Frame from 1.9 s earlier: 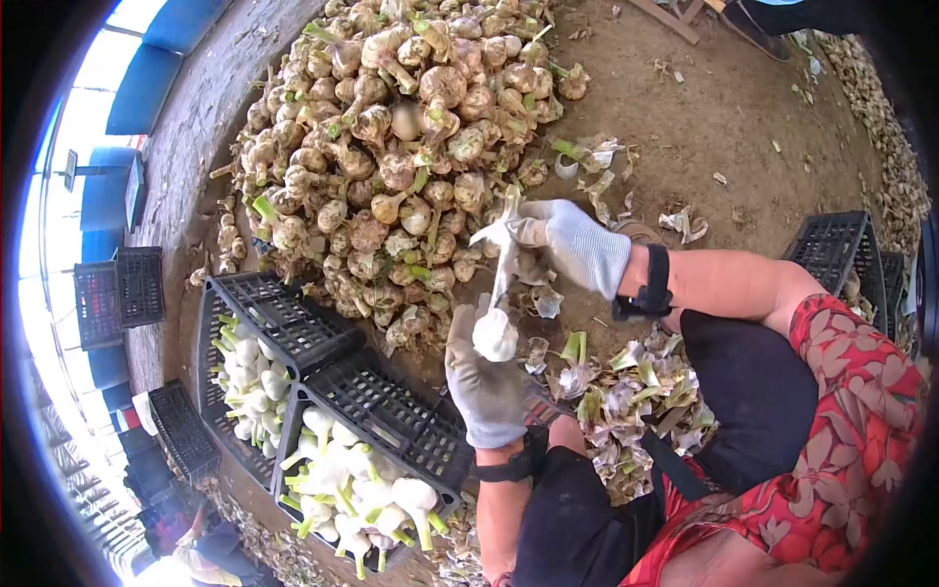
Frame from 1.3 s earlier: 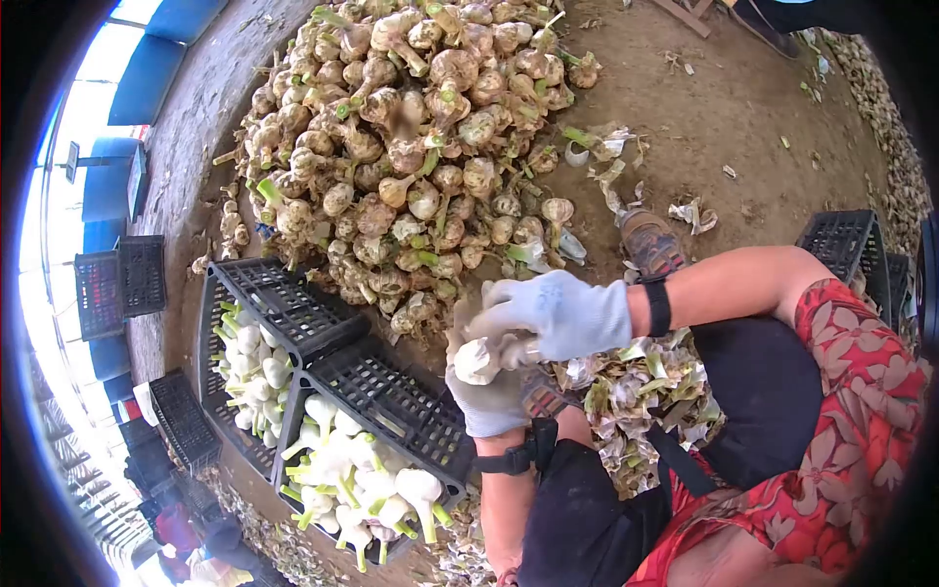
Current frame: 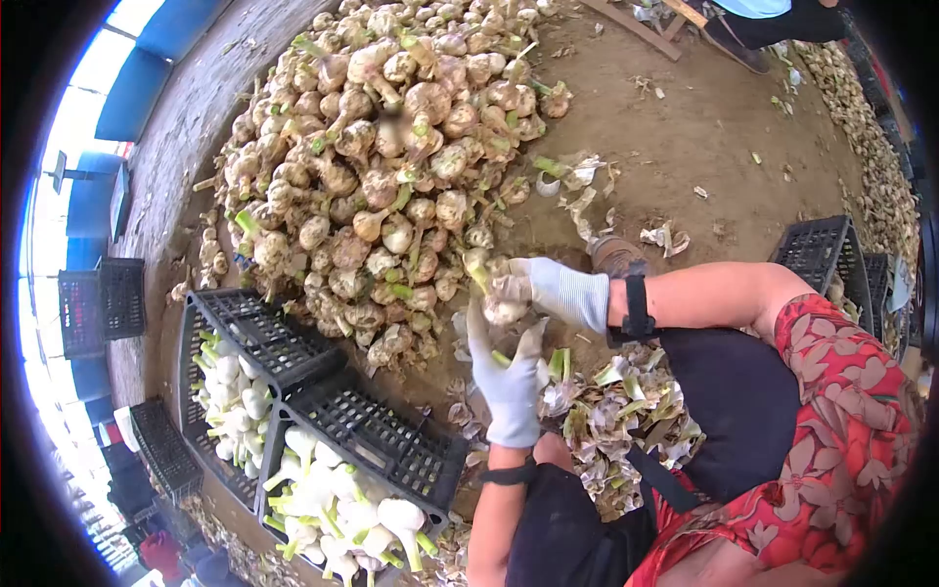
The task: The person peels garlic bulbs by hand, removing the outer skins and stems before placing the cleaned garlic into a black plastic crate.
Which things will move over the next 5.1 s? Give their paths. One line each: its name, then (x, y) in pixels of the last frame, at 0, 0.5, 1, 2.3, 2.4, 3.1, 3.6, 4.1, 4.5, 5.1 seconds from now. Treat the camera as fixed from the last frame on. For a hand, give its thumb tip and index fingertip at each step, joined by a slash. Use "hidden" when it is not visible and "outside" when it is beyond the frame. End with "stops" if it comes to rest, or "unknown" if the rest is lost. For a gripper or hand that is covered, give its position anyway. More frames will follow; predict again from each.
small garlic bulb: (534, 376) (521, 392) (517, 382) (507, 383) (505, 380) (511, 396) (518, 401) (511, 403) (499, 387) (479, 416)
large garlic bulb with green stem: (503, 301) (498, 344) (481, 334) (472, 337) (469, 338) (491, 338) (513, 339) (506, 350) (482, 338) (446, 384)
left hand: (525, 330)/(472, 304) (507, 351)/(480, 325) (450, 353)/(473, 327) (454, 356)/(457, 329) (455, 350)/(441, 326) (470, 375)/(472, 332) (495, 357)/(494, 332) (492, 365)/(490, 335) (469, 357)/(455, 329) (439, 400)/(440, 359)
right hand: (491, 284)/(490, 298) (492, 318)/(500, 328) (498, 317)/(494, 302) (492, 309)/(484, 294) (495, 331)/(480, 299) (496, 263)/(486, 260) (521, 359)/(501, 322) (520, 335)/(504, 323) (505, 334)/(499, 319) (571, 330)/(558, 315)

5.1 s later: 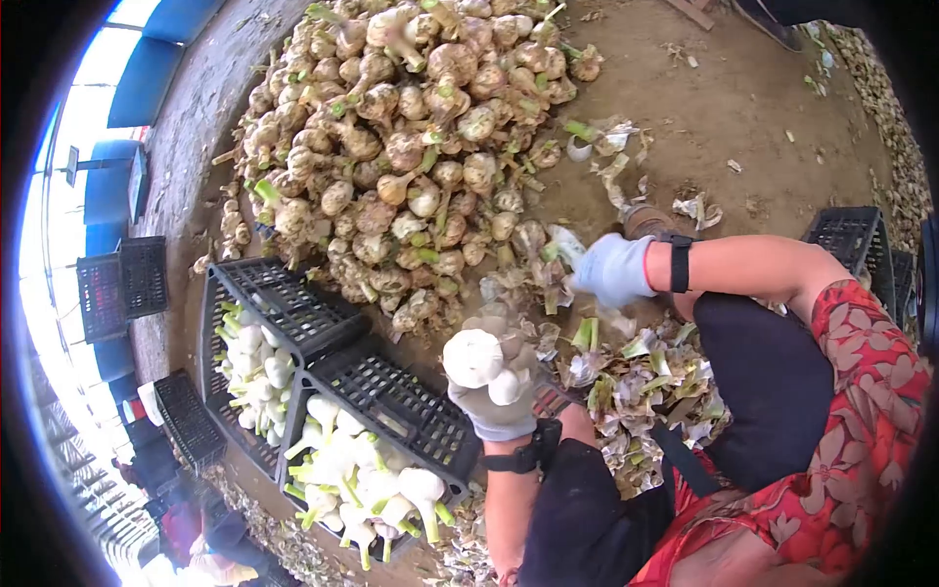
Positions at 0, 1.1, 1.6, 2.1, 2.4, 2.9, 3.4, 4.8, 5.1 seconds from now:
garlic bulb with long green stem: hidden (506, 253) (525, 309) (515, 309) (510, 322) (490, 345) (506, 331) (513, 333) (518, 331)
left hand: (464, 369)/(466, 327) (526, 266)/(516, 242) (512, 293)/(515, 292) (530, 313)/(506, 293) (502, 324)/(499, 299) (456, 357)/(470, 309) (481, 351)/(482, 309) (510, 317)/(510, 308) (507, 311)/(502, 301)
right hand: (601, 300)/(588, 284) (635, 348)/(627, 334) (572, 306)/(568, 283) (510, 298)/(517, 292) (517, 304)/(512, 299) (549, 234)/(546, 209) (509, 309)/(507, 308) (511, 306)/(491, 292) (514, 337)/(481, 281)

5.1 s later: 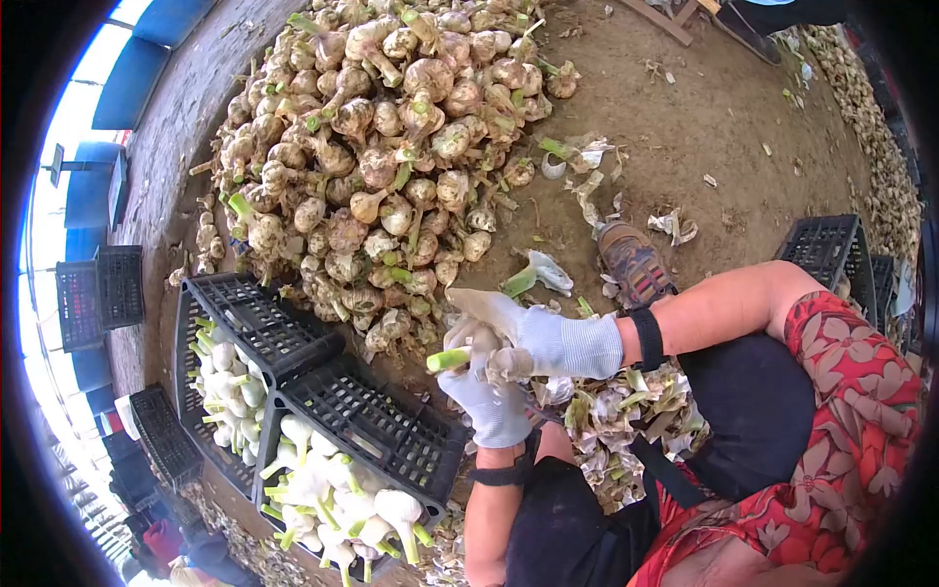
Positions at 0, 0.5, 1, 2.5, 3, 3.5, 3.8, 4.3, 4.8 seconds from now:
garlic bulb with long green stem: (491, 352) (496, 333) (505, 346) (508, 385) (512, 365) (484, 341) (463, 370) (457, 368) (473, 367)
left hand: (480, 332)/(474, 321) (517, 336)/(473, 313) (528, 348)/(483, 313) (495, 390)/(521, 356) (486, 363)/(515, 337) (451, 334)/(475, 301) (430, 358)/(432, 310) (438, 358)/(436, 310) (449, 349)/(451, 323)
right hand: (487, 359)/(453, 301) (480, 335)/(492, 309) (503, 327)/(499, 325) (517, 300)/(497, 300) (537, 357)/(508, 335) (512, 341)/(504, 324) (566, 269)/(562, 255) (547, 420)/(530, 413) (524, 168)/(530, 154)

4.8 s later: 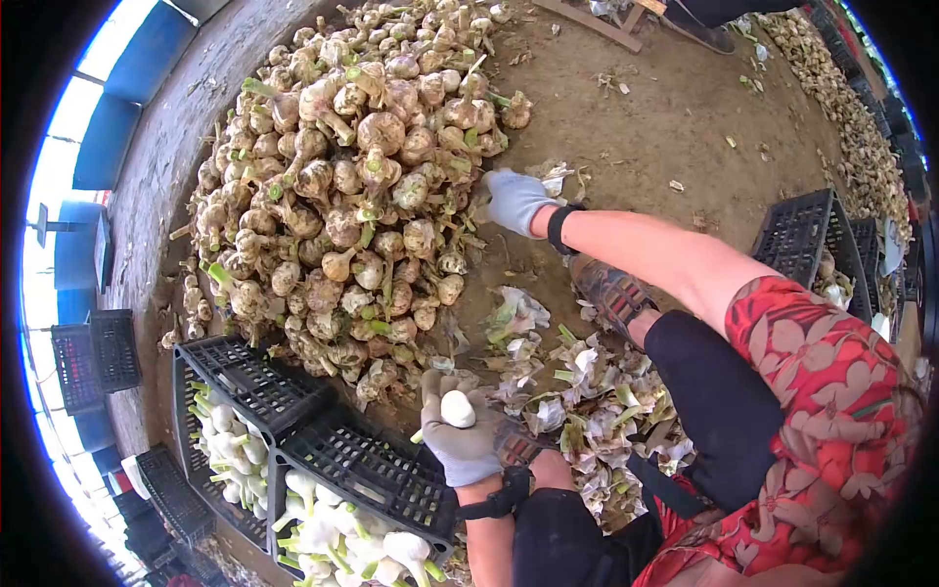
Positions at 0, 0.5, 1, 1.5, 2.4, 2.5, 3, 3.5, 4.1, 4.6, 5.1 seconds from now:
garlic bulb with long green stem: (458, 409) (500, 398) (488, 408) (480, 402) (477, 409) (474, 411) (501, 432) (494, 413) stops
garlic bulb with short stem: (484, 203) (454, 373) (443, 388) (457, 380) (446, 372) (448, 375) (495, 394) (475, 362) (496, 360) (493, 355) (508, 368)
left hand: (432, 395)/(432, 370) (484, 372)/(442, 348) (457, 390)/(434, 361) (480, 383)/(430, 367) (442, 389)/(448, 364) (441, 395)/(450, 364) (476, 409)/(491, 369) (470, 402)/(440, 356) (486, 389)/(452, 351) (470, 381)/(464, 379) (486, 389)/(465, 382)
right hand: (486, 207)/(491, 191) (452, 344)/(462, 346) (458, 363)/(453, 362) (469, 355)/(471, 346) (480, 365)/(469, 370) (476, 357)/(467, 364) (497, 325)/(468, 314) (490, 351)/(480, 344) (471, 337)/(471, 335) (486, 331)/(475, 329) (508, 305)/(498, 295)

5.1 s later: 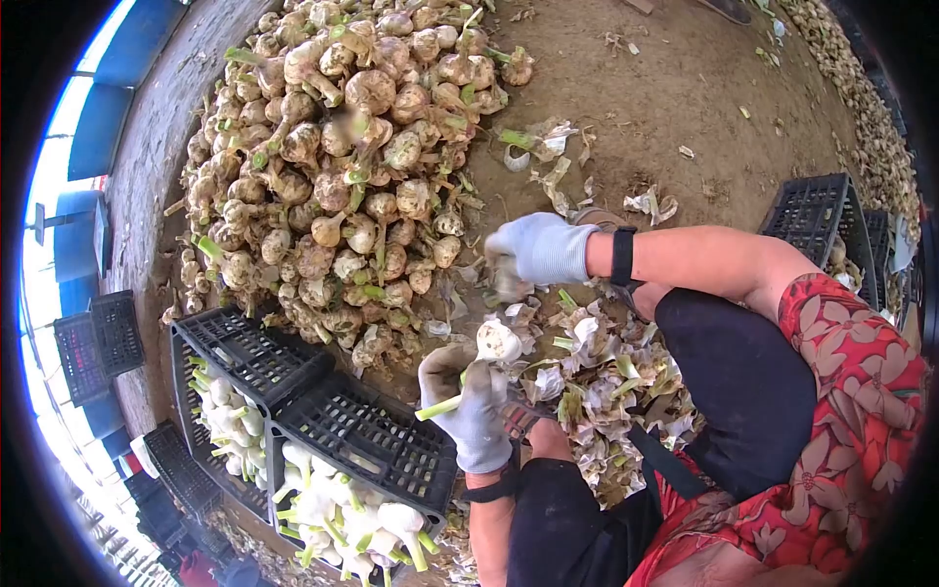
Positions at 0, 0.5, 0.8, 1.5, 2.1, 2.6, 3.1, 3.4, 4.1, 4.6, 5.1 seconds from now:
garlic bulb with long green stem: (491, 384) (482, 382) (485, 384) (496, 393) (431, 399) hidden hidden hidden hidden hidden hidden
garlic bulb with short stem: (497, 343) (490, 340) (499, 340) (520, 353) (414, 354) hidden hidden hidden hidden hidden hidden
garlic bulb with green stem: hidden hidden hidden hidden hidden hidden (383, 329) (456, 318) (468, 304) (487, 315) (471, 312)
left hand: (478, 361)/(456, 352) (468, 352)/(455, 348) (473, 351)/(459, 345) (495, 368)/(476, 358) (398, 370)/(404, 349) (189, 461)/(199, 443) (397, 329)/(374, 336) (422, 318)/(448, 301) (476, 305)/(451, 291) (459, 328)/(481, 311) (444, 318)/(456, 293)
right hand: (504, 271)/(495, 259) (490, 349)/(481, 312) (483, 300)/(485, 301) (494, 309)/(492, 309) (538, 285)/(512, 277) (528, 279)/(496, 274) (554, 272)/(527, 263) (497, 303)/(492, 268) (473, 286)/(475, 290) (510, 306)/(472, 292) (520, 297)/(503, 285)

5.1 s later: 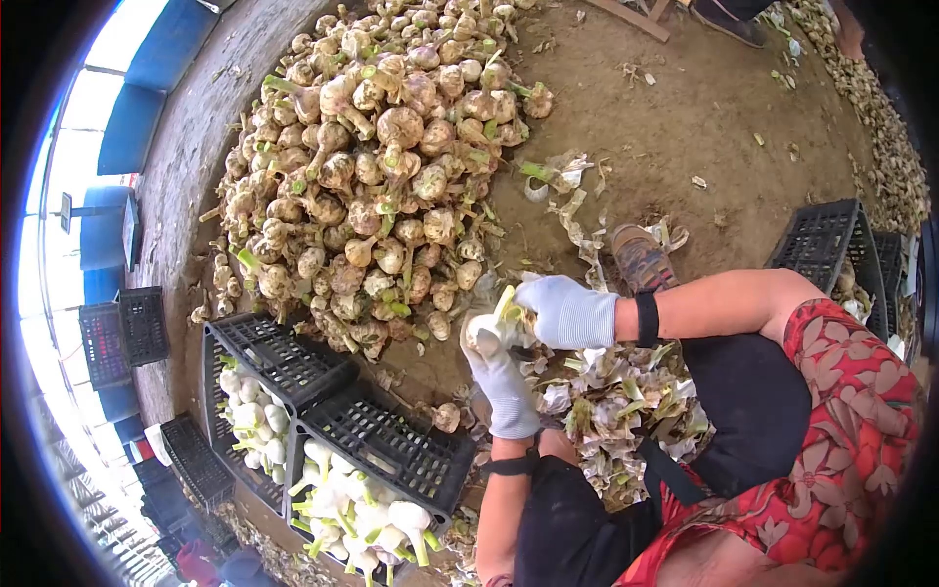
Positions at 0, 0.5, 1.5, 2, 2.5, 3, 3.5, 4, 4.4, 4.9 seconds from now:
garlic bulb with green stem: (486, 333) (495, 358) (498, 306) (468, 367) (473, 371) (456, 417) (496, 365) (509, 364) (517, 382) (503, 381)
garlic bulb with long dry stem: (446, 417) (446, 417) (446, 417) (446, 417) (446, 417) (441, 416) (492, 335) (504, 337) (505, 336) (490, 337)
left hand: (461, 338)/(473, 315) (457, 355)/(500, 338) (484, 344)/(499, 306) (449, 348)/(467, 316) (444, 355)/(456, 311) (458, 409)/(424, 414) (512, 341)/(458, 325) (528, 340)/(476, 320) (490, 352)/(501, 324) (459, 352)/(489, 326)
right hand: (530, 321)/(516, 310) (546, 227)/(529, 210) (517, 311)/(514, 302) (520, 296)/(513, 300) (501, 373)/(487, 354) (524, 361)/(519, 346) (487, 326)/(497, 312) (500, 317)/(496, 317) (513, 323)/(496, 317) (515, 328)/(497, 308)

